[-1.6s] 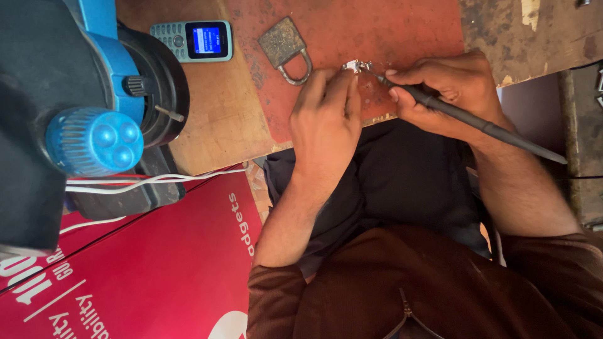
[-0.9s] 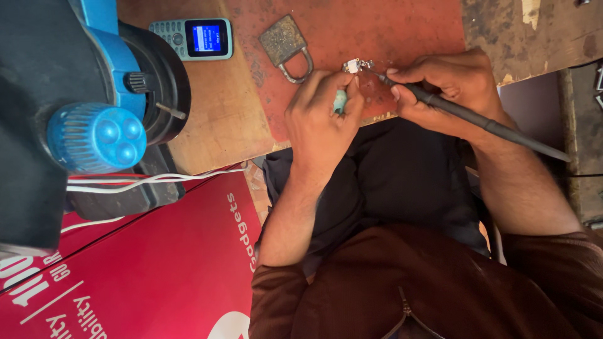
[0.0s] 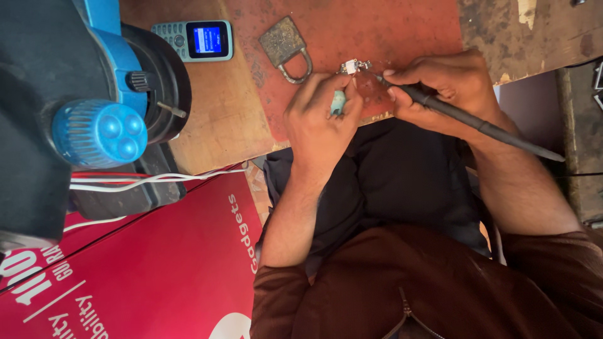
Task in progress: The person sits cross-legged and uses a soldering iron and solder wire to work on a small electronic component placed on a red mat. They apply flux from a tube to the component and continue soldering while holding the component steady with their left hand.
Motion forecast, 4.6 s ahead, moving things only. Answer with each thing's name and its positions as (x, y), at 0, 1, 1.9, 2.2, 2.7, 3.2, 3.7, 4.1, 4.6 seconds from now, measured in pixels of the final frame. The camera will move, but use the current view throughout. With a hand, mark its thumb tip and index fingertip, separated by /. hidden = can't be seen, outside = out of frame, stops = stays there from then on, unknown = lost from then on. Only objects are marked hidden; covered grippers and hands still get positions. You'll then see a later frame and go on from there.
black soldering iron: (450, 110) (454, 108) (458, 100) (460, 100) (460, 99) (450, 104) (439, 104) stops
small circuit board with metal connector: (352, 67) (352, 67) (352, 67) (352, 67) (341, 58) (345, 58) (348, 58) stops
teal solder wire spool: (337, 103) (338, 104) (293, 58) (284, 58) (268, 62) (265, 63) (269, 64) stops
left hand: (351, 83)/(345, 76) (353, 82)/(346, 78) (325, 40)/(313, 17) (360, 82)/(352, 63) (317, 68)/(332, 33) (335, 64)/(332, 54) (345, 63)/(337, 55) (346, 66)/(339, 59) (350, 64)/(341, 59)
right hand: (388, 92)/(391, 78) (393, 89)/(400, 78) (406, 77)/(414, 68) (411, 80)/(420, 67) (412, 77)/(421, 66) (400, 87)/(409, 70) (385, 88)/(389, 70) stops

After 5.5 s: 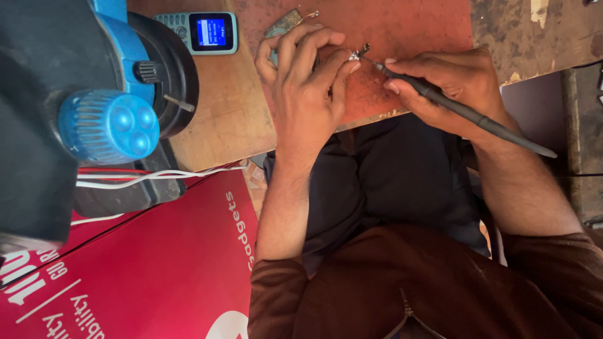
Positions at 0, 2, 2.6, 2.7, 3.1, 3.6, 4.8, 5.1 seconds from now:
black soldering iron: (444, 101) (548, 15) (459, 71) (462, 71) (481, 133) (472, 134) (430, 128) (435, 135)
small circuit board with metal connector: (356, 55) (358, 53) (324, 44) (322, 45) (342, 49) (359, 51) (331, 45) (329, 43)
teal solder wire spool: (274, 57) (283, 44) (245, 38) (243, 36) (259, 38) (282, 40) (256, 41) (255, 36)
flux paste syringe with green plunger: hidden hidden (471, 14) (472, 22) (459, 75) (426, 97) (419, 88) (423, 91)
left hand: (356, 61)/(346, 56) (355, 58)/(352, 46) (315, 50)/(307, 40) (313, 49)/(306, 38) (334, 57)/(328, 41) (354, 58)/(351, 29) (326, 48)/(318, 34) (317, 53)/(313, 36)
right hand: (388, 84)/(392, 67) outside (433, 52)/(458, 29) (433, 58)/(458, 35) (444, 98)/(473, 82) (435, 117)/(455, 104) (410, 114)/(425, 97) (413, 111)/(426, 96)

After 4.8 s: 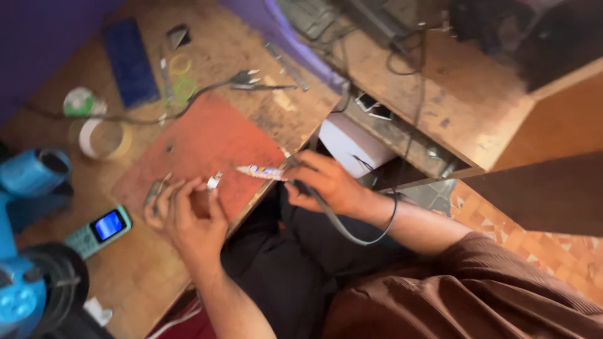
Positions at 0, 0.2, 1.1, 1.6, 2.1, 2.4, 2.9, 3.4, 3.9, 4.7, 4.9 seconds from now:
black soldering iron: (309, 188) (315, 190) (326, 175) (324, 175) (323, 175) (322, 174) (327, 175) (309, 161) (290, 147) (291, 169) (298, 170)
teal solder wire spool: (157, 211) (157, 208) (173, 202) (175, 201) (177, 200) (176, 200) (175, 201) (180, 200) (184, 199) (243, 219) (259, 224)
flux paste syringe with green plunger: (269, 173) (274, 175) (264, 182) (260, 185) (258, 185) (258, 184) (260, 181) (265, 148) (270, 109) stops
left hand: (213, 185)/(200, 181) (211, 191)/(200, 184) (226, 183)/(211, 172) (228, 181)/(214, 170) (229, 180)/(216, 169) (229, 180)/(216, 169) (228, 181)/(215, 171) (201, 189)/(187, 175) (195, 182)/(172, 173) (239, 206)/(233, 206) (259, 200)/(253, 199)
right hand: (293, 188)/(288, 174) (293, 186)/(288, 173) (303, 180)/(303, 167) (301, 180)/(301, 169) (299, 179)/(299, 168) (298, 178)/(299, 167) (301, 174)/(303, 161) unknown

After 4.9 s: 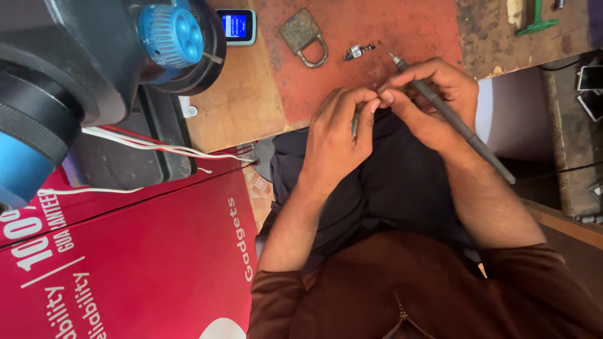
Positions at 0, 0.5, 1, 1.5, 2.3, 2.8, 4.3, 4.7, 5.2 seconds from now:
black soldering iron: (433, 99) (414, 86) (444, 92) (440, 93) (425, 87) (441, 71) (441, 81) stops
left hand: (373, 101)/(369, 96) (365, 81)/(361, 76) (357, 69)/(356, 59) (357, 68)/(355, 61) (349, 63)/(343, 59) (358, 62)/(353, 54) stops
right hand: (388, 92)/(395, 78) (387, 67)/(387, 58) (403, 68)/(411, 63) (396, 72)/(403, 71) (379, 76)/(382, 69) (400, 56)/(402, 59) (398, 59)/(405, 64) (396, 61)/(403, 67) (394, 64)/(401, 67)

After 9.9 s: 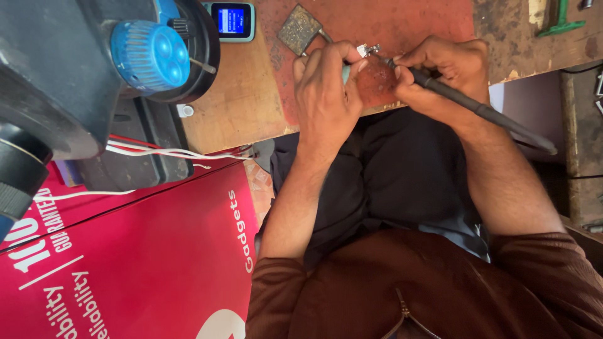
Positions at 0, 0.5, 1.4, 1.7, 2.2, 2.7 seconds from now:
black soldering iron: (443, 90) (445, 89) (448, 90) (447, 90) (457, 85) (529, 58)
left hand: (360, 60)/(352, 58) (359, 59)/(349, 56) (359, 57)/(351, 56) (360, 59)/(352, 58) (356, 60)/(349, 57) (279, 39)/(255, 23)
right hand: (398, 67)/(409, 69) (400, 68)/(411, 66) (403, 65)/(414, 67) (402, 64)/(411, 67) (417, 62)/(420, 60) (497, 31)/(517, 24)

